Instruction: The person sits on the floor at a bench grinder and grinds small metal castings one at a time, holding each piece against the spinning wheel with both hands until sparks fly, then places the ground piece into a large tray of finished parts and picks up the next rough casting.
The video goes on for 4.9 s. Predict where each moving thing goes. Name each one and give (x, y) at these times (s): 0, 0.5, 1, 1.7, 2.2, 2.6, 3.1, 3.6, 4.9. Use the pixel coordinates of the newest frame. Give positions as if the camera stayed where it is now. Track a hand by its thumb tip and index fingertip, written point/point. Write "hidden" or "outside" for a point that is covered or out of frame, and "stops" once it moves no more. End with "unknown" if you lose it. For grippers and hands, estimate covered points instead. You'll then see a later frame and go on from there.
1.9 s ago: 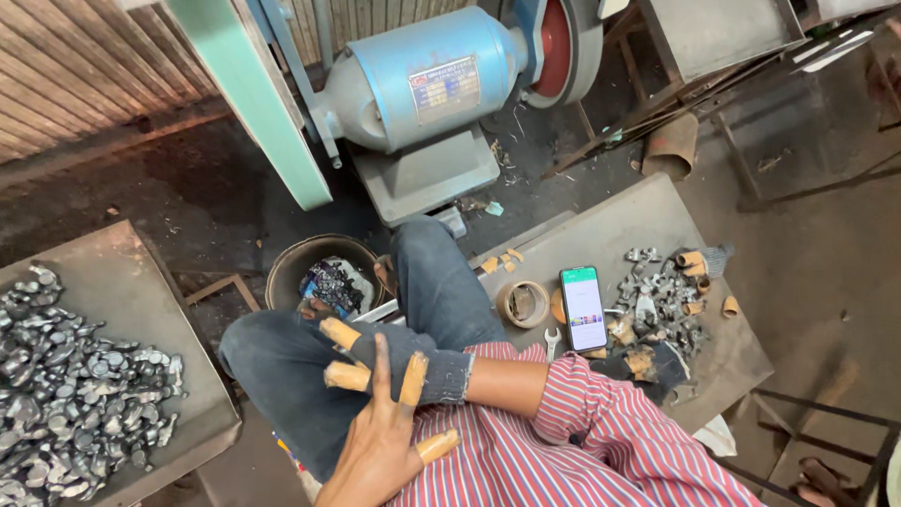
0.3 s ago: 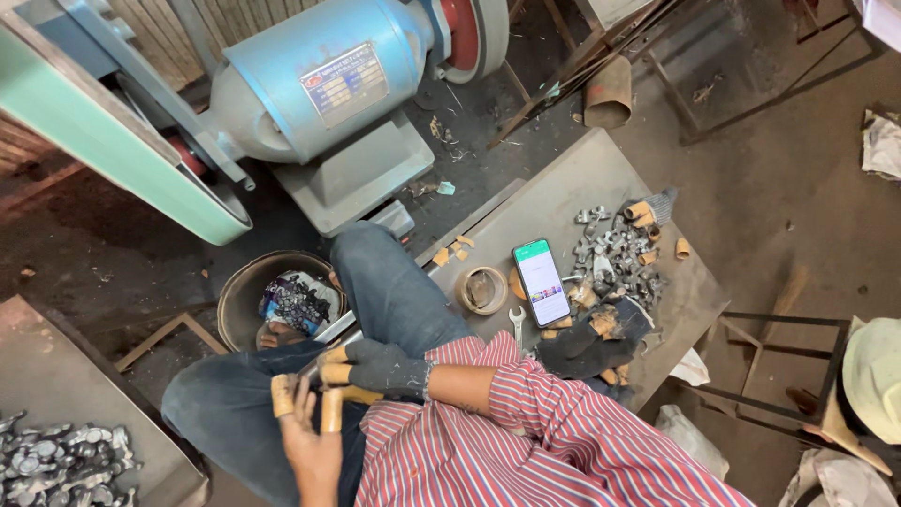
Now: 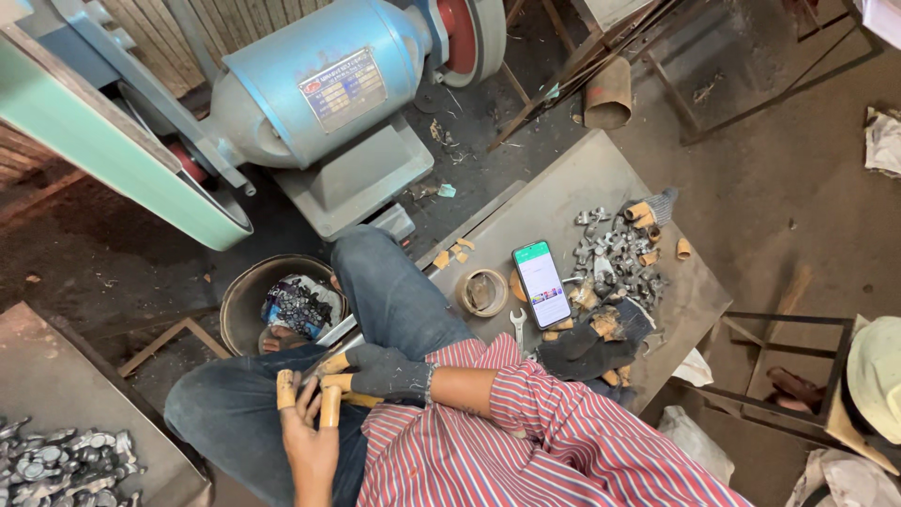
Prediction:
left hand: (331, 395)/(284, 374) (314, 384)/(282, 370) (296, 386)/(273, 372) (310, 380)/(279, 367) (312, 377)/(281, 364) (314, 376)/(282, 363) (305, 377)/(288, 362) (333, 368)/(307, 350) (350, 370)/(316, 345)
right hand: (324, 384)/(315, 384) (326, 390)/(312, 377) (325, 390)/(320, 384) (318, 386)/(316, 385) (321, 391)/(317, 384) (322, 397)/(319, 387) (356, 374)/(354, 349) (540, 319)/(554, 294) (544, 318)/(562, 293)

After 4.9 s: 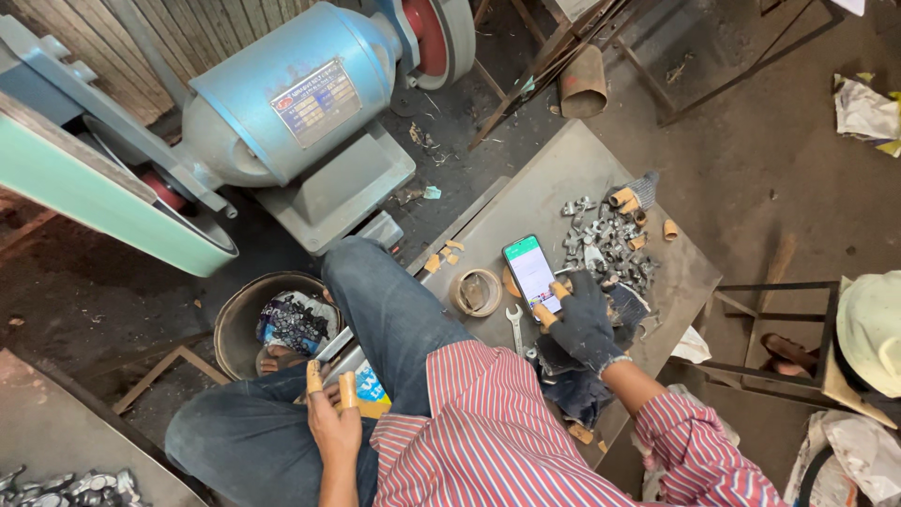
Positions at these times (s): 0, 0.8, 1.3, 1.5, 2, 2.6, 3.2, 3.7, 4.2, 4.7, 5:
small metal casting: hidden hidden hidden hidden hidden hidden hidden (303, 337) (243, 267) (247, 279) (251, 287)
left hand: (349, 384)/(312, 363) (356, 382)/(319, 360) (356, 382)/(320, 360) (275, 411)/(242, 401) (169, 497)/(143, 501) (155, 476)/(117, 477) (131, 459)/(89, 458) (323, 339)/(331, 329) (233, 270)/(238, 265) (278, 315)/(275, 308) (253, 292)/(232, 278)
right hand: (539, 312)/(554, 286) (534, 331)/(546, 300) (531, 329)/(543, 300) (512, 328)/(521, 301) (327, 410)/(321, 388) (332, 383)/(328, 368) (325, 396)/(316, 385) (298, 339)/(282, 349) (208, 291)/(219, 283) (263, 311)/(258, 286) (244, 283)/(229, 293)

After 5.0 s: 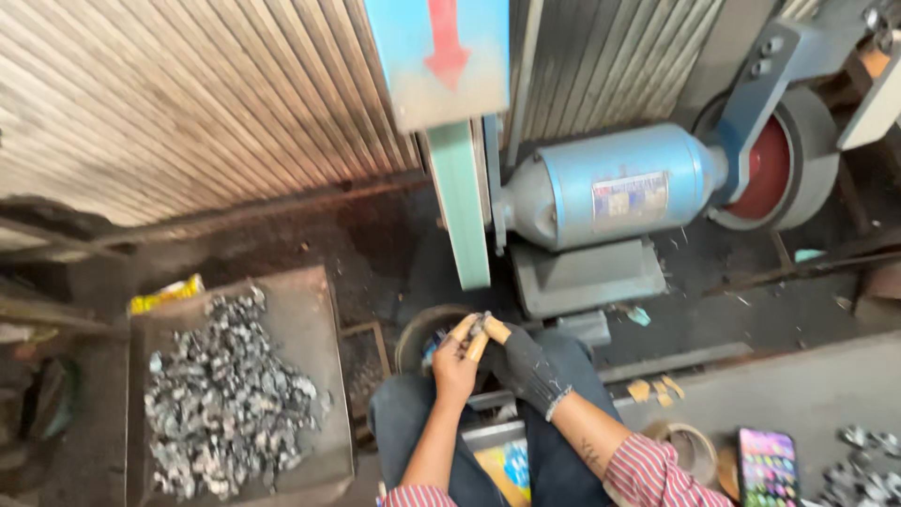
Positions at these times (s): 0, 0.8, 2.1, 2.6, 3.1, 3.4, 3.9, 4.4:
small metal casting: (481, 321) (475, 304) (449, 312) hidden hidden hidden hidden hidden
small metal casting: hidden hidden hidden (371, 364) (494, 356) (481, 305) (473, 304) (464, 303)
left hand: (479, 326)/(471, 305) (497, 312)/(494, 308) (430, 331)/(417, 323) (381, 380)/(369, 370) (504, 369)/(507, 374) (479, 312)/(483, 310) (486, 355)/(485, 350) (451, 301)/(450, 289)
right hand: (483, 316)/(466, 317) (477, 304)/(476, 311) (459, 342)/(464, 315) (437, 381)/(434, 361) (496, 355)/(476, 351) (454, 307)/(460, 313) (491, 353)/(497, 317) (460, 319)/(446, 304)

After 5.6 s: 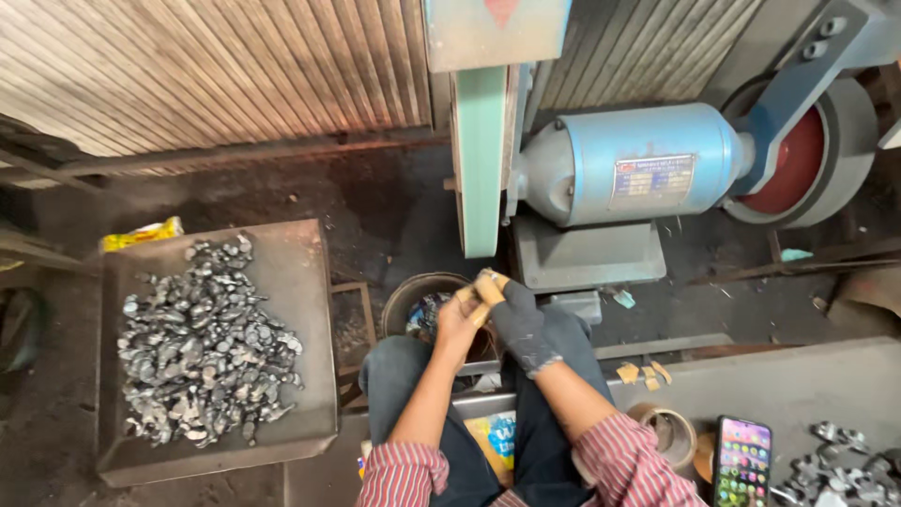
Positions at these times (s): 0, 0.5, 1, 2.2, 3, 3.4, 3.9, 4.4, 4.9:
small metal casting: (486, 275) (463, 270) hidden hidden hidden hidden hidden hidden hidden
small metal casting: hidden hidden hidden (480, 278) (465, 271) (466, 301) (469, 274) (480, 280) (459, 272)
left hand: (484, 298)/(485, 284) (450, 250)/(449, 242) (274, 322)/(274, 314) (467, 277)/(476, 270) (462, 275)/(462, 265) (473, 318)/(468, 312) (490, 287)/(488, 287) (481, 292)/(485, 278) (442, 249)/(440, 240)
right hand: (481, 283)/(478, 283) (451, 290)/(439, 265) (442, 348)/(444, 316) (454, 273)/(458, 281) (468, 280)/(454, 273) (472, 314)/(465, 294) (479, 275)/(478, 279) (486, 282)/(479, 283) (444, 295)/(435, 267)

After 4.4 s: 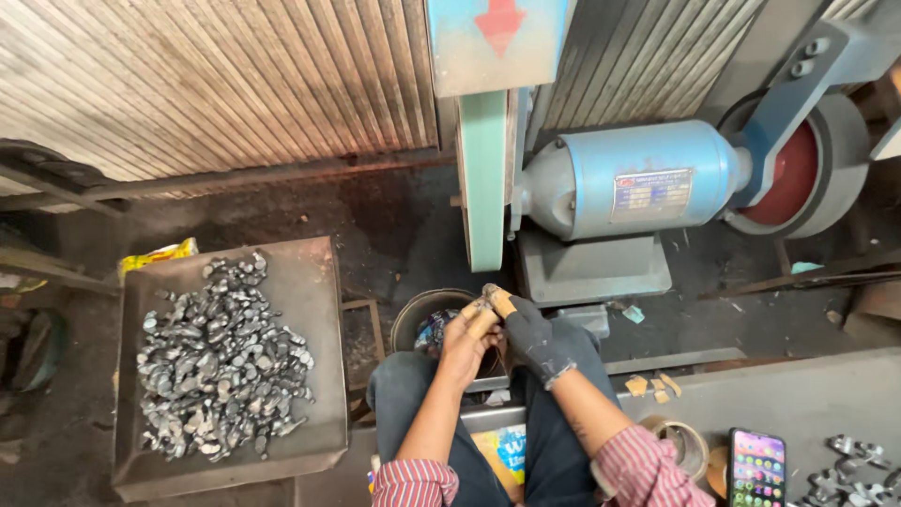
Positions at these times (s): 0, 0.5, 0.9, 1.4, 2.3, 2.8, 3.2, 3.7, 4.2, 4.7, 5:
small metal casting: (487, 294) (467, 286) hidden hidden hidden hidden hidden hidden hidden hidden hidden
small metal casting: hidden hidden hidden (479, 335) (488, 316) (489, 302) (459, 289) (481, 288) (494, 289) (471, 281) (455, 291)
left hand: (488, 306)/(492, 292) (449, 264)/(447, 256) (310, 328)/(307, 321) (480, 350)/(486, 346) (483, 331)/(489, 330) (486, 311)/(475, 292) (460, 306)/(464, 298) (497, 304)/(495, 303) (495, 310)/(491, 298) (459, 264)/(460, 260) (437, 300)/(424, 282)
right hand: (493, 296)/(486, 297) (452, 308)/(442, 281) (451, 345)/(458, 319) (482, 332)/(470, 335) (477, 342)/(478, 302) (494, 301)/(477, 299) (456, 331)/(455, 288) (485, 288)/(481, 295) (484, 294)/(484, 292) (464, 293)/(453, 279) (468, 312)/(474, 291)

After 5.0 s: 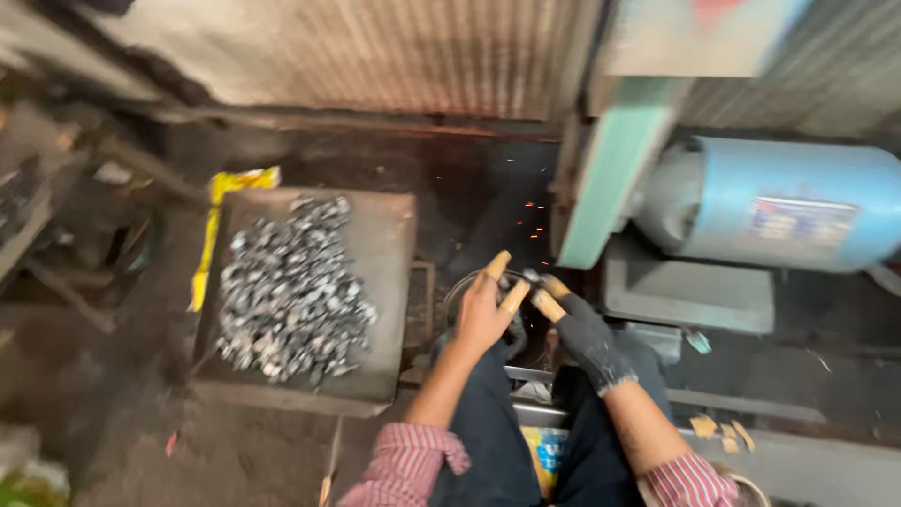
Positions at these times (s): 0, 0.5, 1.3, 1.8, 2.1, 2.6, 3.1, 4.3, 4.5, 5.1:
small metal casting: hidden hidden (565, 345) (562, 285) (547, 319) (547, 274) (556, 310) (546, 272) (539, 273) hidden
left hand: (509, 283)/(500, 261) (364, 280)/(367, 279) (567, 349)/(572, 352) (546, 287)/(551, 286) (540, 337)/(544, 333) (535, 272)/(535, 258) (568, 329)/(565, 321) (538, 259)/(538, 252) (524, 251)/(528, 245) (370, 266)/(373, 255)
right hand: (539, 303)/(548, 282) (499, 353)/(507, 325) (576, 339)/(552, 335) (540, 286)/(541, 287) (560, 340)/(577, 298) (544, 294)/(531, 279) (556, 314)/(556, 301) (547, 282)/(536, 268) (532, 296)/(524, 265) (502, 355)/(509, 335)

